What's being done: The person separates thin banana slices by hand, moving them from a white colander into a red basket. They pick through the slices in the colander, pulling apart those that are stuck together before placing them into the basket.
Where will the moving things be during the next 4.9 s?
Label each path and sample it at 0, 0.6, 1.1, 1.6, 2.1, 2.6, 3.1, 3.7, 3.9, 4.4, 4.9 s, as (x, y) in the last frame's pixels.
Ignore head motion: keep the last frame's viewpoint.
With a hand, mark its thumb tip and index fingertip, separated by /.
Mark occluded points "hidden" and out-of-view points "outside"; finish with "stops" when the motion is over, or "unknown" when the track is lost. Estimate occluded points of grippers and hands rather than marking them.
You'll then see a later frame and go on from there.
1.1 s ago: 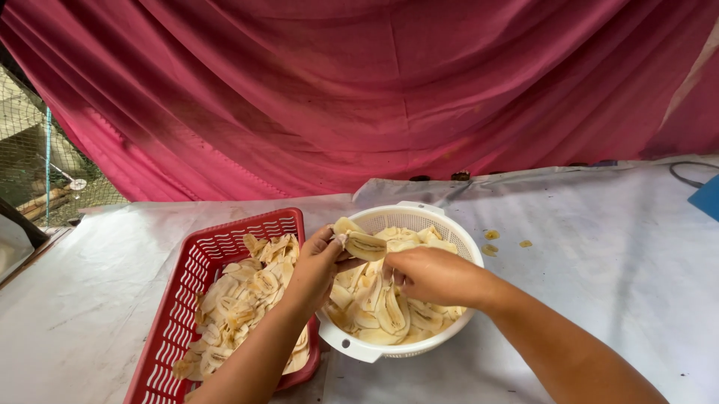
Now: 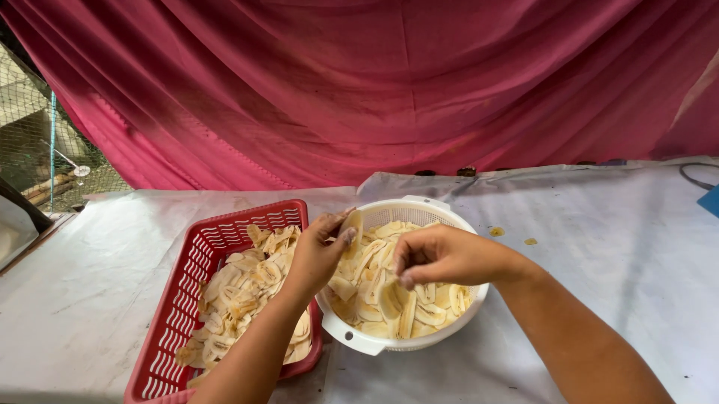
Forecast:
clump of banana slices: hidden hidden hidden hidden hidden (244, 266) (228, 245) (260, 287) (253, 285) (254, 270) (302, 236)
left hand: (353, 231)/(352, 217) (289, 202)/(277, 173) (227, 262)/(226, 262) (246, 263)/(237, 267) (247, 254)/(238, 260) (251, 275)/(244, 256) (222, 233)/(229, 224) (277, 274)/(270, 260) (258, 265)/(262, 265) (255, 259)/(262, 239) (303, 224)/(310, 208)
right hand: (405, 281)/(396, 276) (389, 263)/(381, 251) (386, 273)/(382, 261) (386, 273)/(382, 259) (386, 276)/(379, 262) (387, 280)/(381, 265) (389, 281)/(381, 266) (388, 284)/(381, 270) (388, 284)/(380, 268) (382, 278)/(373, 265) (337, 240)/(323, 230)

